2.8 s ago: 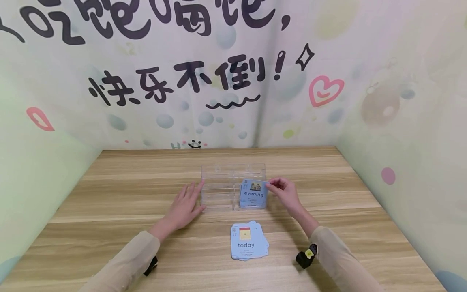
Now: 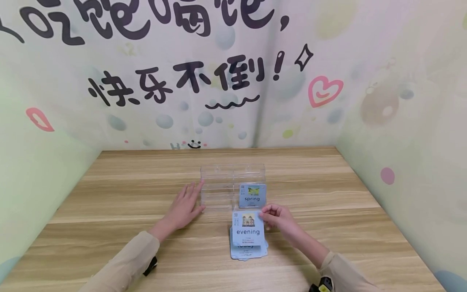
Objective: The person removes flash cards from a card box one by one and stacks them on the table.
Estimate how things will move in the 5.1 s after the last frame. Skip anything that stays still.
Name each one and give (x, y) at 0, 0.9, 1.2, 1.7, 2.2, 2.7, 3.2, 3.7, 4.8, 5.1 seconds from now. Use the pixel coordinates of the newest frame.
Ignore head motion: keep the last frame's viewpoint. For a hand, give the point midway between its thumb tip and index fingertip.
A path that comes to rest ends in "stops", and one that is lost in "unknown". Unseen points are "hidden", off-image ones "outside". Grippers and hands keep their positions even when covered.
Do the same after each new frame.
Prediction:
blue "evening" flash card: (248, 228) (247, 236) (247, 238) (248, 240) stops
right hand: (258, 215) (256, 223) (256, 225) (256, 226) (256, 227) (257, 227) (261, 224) (263, 216) (266, 202) (266, 198)

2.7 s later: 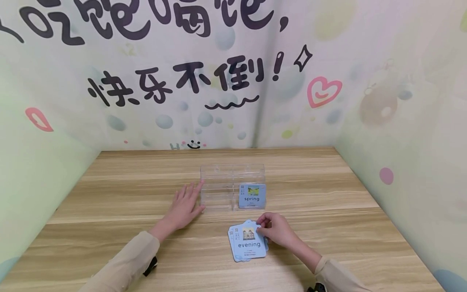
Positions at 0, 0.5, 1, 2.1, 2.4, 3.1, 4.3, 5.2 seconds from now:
right hand: (257, 227) (260, 224) (263, 216) (265, 202) (265, 198) (265, 188) stops

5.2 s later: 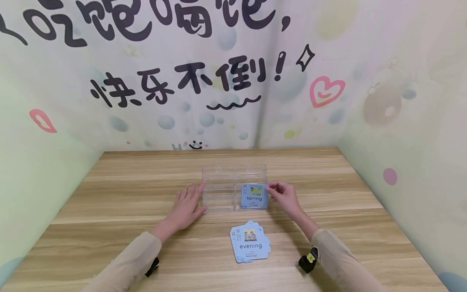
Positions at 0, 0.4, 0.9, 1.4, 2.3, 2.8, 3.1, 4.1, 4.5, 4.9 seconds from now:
blue "spring" flash card: (254, 195) (255, 193) (255, 190) (253, 195) (250, 212) (249, 220) (249, 226) (250, 241) stops
right hand: (265, 187) (267, 185) (268, 183) (267, 188) (264, 203) (262, 210) (262, 215) (260, 227) stops

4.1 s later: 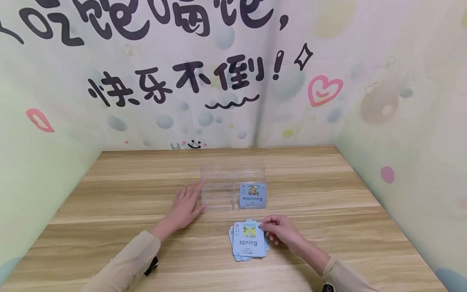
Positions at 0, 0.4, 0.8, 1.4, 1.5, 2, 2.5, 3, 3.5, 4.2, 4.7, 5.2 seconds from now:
right hand: (259, 226) (259, 227) (260, 228) (262, 225) (263, 224) (263, 220) (263, 213) (263, 206) (263, 200) (264, 191) stops

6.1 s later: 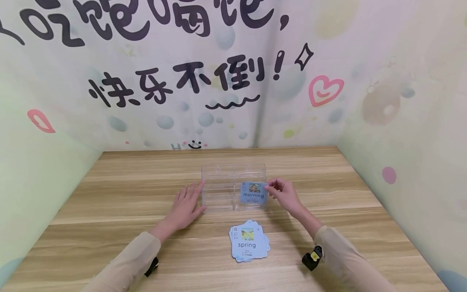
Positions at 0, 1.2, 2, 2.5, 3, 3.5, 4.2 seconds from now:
blue "morning" flash card: (254, 193) (254, 200) (252, 211) (251, 219) (248, 231) (247, 239) hidden
right hand: (265, 186) (266, 194) (265, 203) (264, 210) (259, 220) (257, 226) unknown

